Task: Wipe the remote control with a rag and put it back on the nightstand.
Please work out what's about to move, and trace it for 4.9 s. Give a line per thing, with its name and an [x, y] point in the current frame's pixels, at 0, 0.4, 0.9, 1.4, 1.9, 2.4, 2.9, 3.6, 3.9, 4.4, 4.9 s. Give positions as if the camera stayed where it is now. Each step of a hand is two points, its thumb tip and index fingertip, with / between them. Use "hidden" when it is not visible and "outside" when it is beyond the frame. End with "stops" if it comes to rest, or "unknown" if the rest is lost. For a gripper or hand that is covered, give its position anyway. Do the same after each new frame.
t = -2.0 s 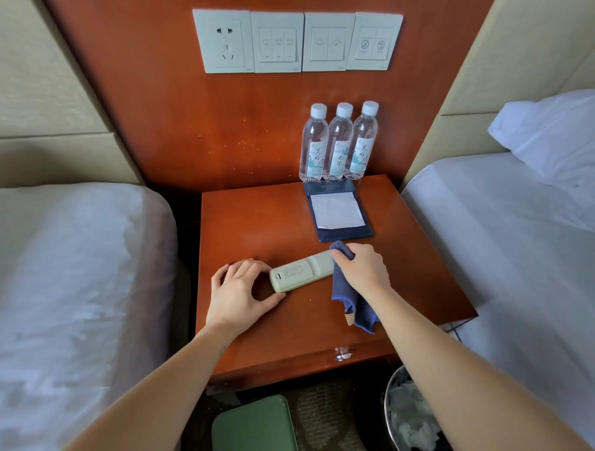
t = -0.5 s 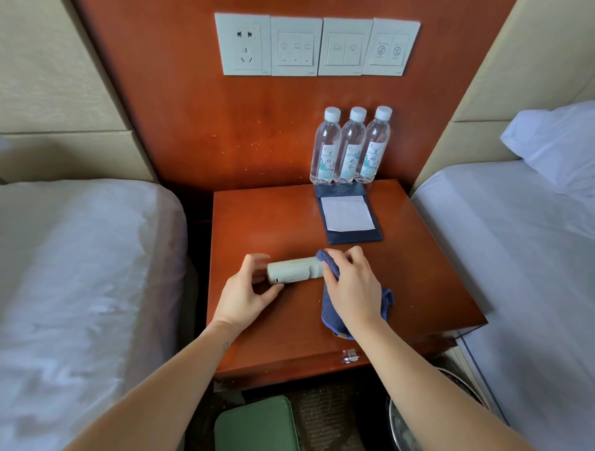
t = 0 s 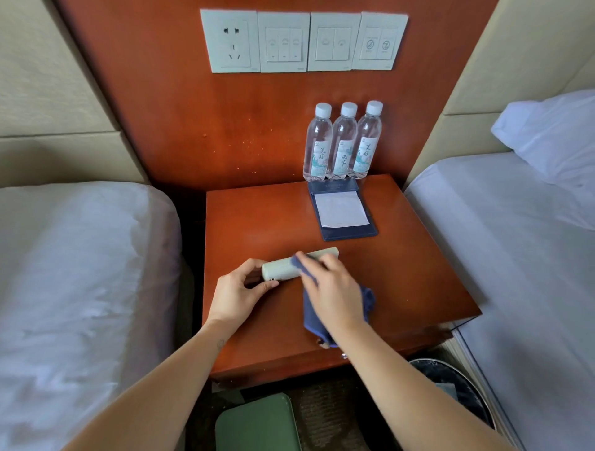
cream remote control: [299, 264] [303, 265] [301, 262] [285, 258] [288, 261] [265, 260] [238, 261] [303, 218] [373, 196] stops
blue rag: [321, 307] [343, 294] [341, 295] [337, 319] [345, 328] [401, 313] [451, 318] [481, 305] [481, 305] [481, 305] [506, 302]
left hand: [276, 283]/[272, 269] [278, 284]/[273, 271] [275, 279]/[270, 266] [296, 255]/[293, 240] [299, 252]/[296, 238] [265, 276]/[264, 255] [213, 299]/[229, 280] [317, 232]/[293, 220] [373, 200]/[372, 198] [378, 223]/[380, 203] [415, 273]/[404, 264]
right hand: [304, 271]/[300, 253] [340, 242]/[335, 255] [332, 245]/[340, 258] [317, 241]/[308, 220] [315, 250]/[299, 229] [370, 244]/[355, 228] [422, 279]/[411, 259] [369, 243]/[368, 230] [378, 203]/[371, 204] [387, 199]/[388, 194] [435, 263]/[439, 268]

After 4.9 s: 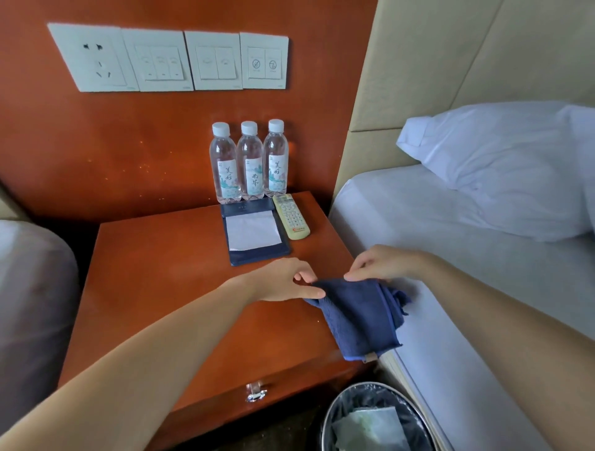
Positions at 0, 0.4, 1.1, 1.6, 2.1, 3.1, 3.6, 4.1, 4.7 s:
blue rag: [361, 314] [339, 307] [182, 326] [116, 396] [127, 379] [187, 415] outside outside [337, 408]
left hand: [323, 291]/[316, 283] [305, 272]/[308, 267] [181, 269]/[177, 279] [108, 328]/[118, 313] [130, 364]/[126, 315] [184, 409]/[176, 357] outside/[152, 418] outside/[220, 414] [321, 406]/[326, 373]
right hand: [345, 278]/[352, 283] [345, 252]/[342, 256] [295, 199]/[290, 185] [243, 306]/[236, 290] [152, 355]/[157, 309] [221, 404]/[222, 353] [187, 448]/[189, 400] [257, 429]/[248, 393] [340, 386]/[354, 351]

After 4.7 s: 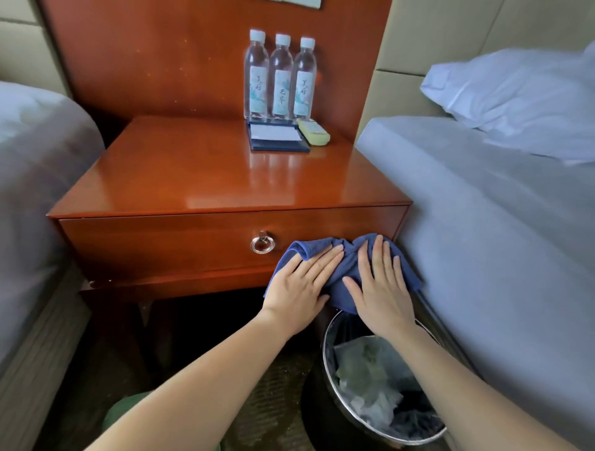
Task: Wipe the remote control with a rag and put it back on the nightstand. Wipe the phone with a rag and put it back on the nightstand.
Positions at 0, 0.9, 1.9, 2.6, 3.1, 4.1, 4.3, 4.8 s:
blue rag: [344, 270] [325, 187] [318, 168] stops
left hand: [326, 292]/[335, 247] [317, 183]/[300, 158] [293, 208]/[275, 165] outside/[367, 385] outside outside outside outside
right hand: [348, 271]/[365, 249] [325, 168]/[325, 156] [348, 190]/[362, 167] outside/[456, 405] outside outside outside outside

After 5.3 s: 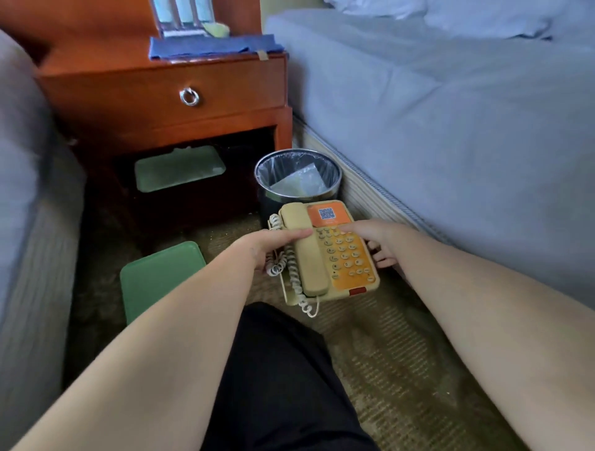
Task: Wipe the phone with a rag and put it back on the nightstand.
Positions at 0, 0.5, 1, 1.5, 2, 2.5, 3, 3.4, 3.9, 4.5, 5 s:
blue rag: [214, 46] [214, 46] [214, 46] [214, 46] [214, 46] [214, 46] [217, 50] outside outside outside outside
beige and orange telephone base: [328, 251] [242, 192] [98, 46] outside outside outside stops
beige telephone handset: [305, 249] [215, 189] [72, 48] [48, 9] [58, 1] [61, 7] [56, 1] outside outside outside outside
left hand: [314, 232]/[299, 246] [225, 163]/[211, 193] [91, 13]/[98, 73] outside/[38, 29] outside/[62, 18] outside/[33, 4] [82, 17]/[37, 8] outside outside outside outside
right hand: [334, 226]/[355, 233] [265, 173]/[278, 180] [152, 51]/[163, 47] [118, 16]/[120, 13] [117, 12]/[125, 19] [217, 33]/[232, 28] [249, 43]/[263, 53] outside outside outside outside

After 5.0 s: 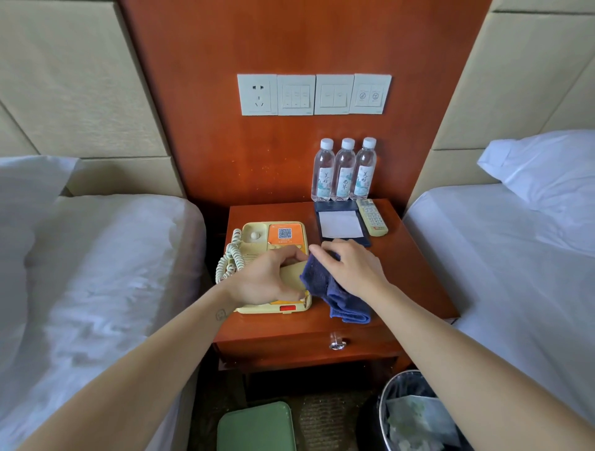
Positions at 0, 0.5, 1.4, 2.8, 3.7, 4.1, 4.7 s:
blue rag: [332, 288] [352, 284] [341, 288] [344, 284] [349, 299] [367, 300] [365, 297]
beige telephone handset: [296, 274] [306, 276] [313, 264] [310, 269] [307, 272] [329, 281] [330, 278]
left hand: [301, 295]/[308, 271] [309, 298]/[316, 267] [308, 288]/[306, 264] [318, 286]/[319, 266] [327, 279]/[309, 268] [322, 293]/[312, 271] [331, 296]/[316, 286]
right hand: [311, 244]/[319, 262] [355, 217]/[358, 245] [352, 229]/[339, 247] [340, 272]/[340, 248] [334, 288]/[325, 257] [357, 289]/[362, 276] [362, 284]/[367, 265]

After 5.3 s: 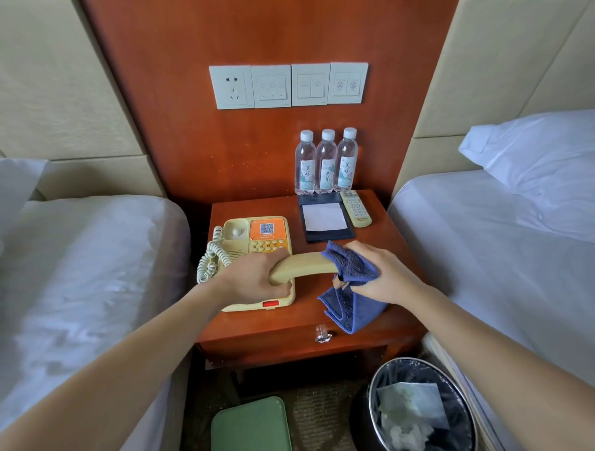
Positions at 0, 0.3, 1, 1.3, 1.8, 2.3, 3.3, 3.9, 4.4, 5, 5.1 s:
blue rag: [351, 286] [349, 299] [353, 282] [341, 281] [340, 260] [313, 285] [279, 248] [284, 259] [295, 274] [315, 290] [345, 303]
beige telephone handset: [307, 265] [290, 274] [302, 270] [307, 263] [306, 235] [316, 231] [257, 250] [268, 236] [260, 231] [239, 232] [206, 221]
left hand: [289, 285]/[289, 269] [287, 288]/[295, 260] [287, 289]/[288, 259] [297, 275]/[289, 248] [301, 261]/[283, 247] [301, 244]/[288, 232] [258, 241]/[266, 239] [266, 232]/[278, 237] [261, 220]/[267, 225] [230, 218]/[233, 224] [203, 207]/[207, 213]
right hand: [340, 283]/[341, 260] [324, 312]/[324, 288] [371, 233]/[364, 252] [370, 237]/[365, 253] [384, 215]/[369, 228] [319, 214]/[313, 230] [279, 206]/[256, 231] [276, 252]/[276, 249] [274, 266]/[291, 262] [314, 274]/[322, 275] [339, 282]/[345, 280]

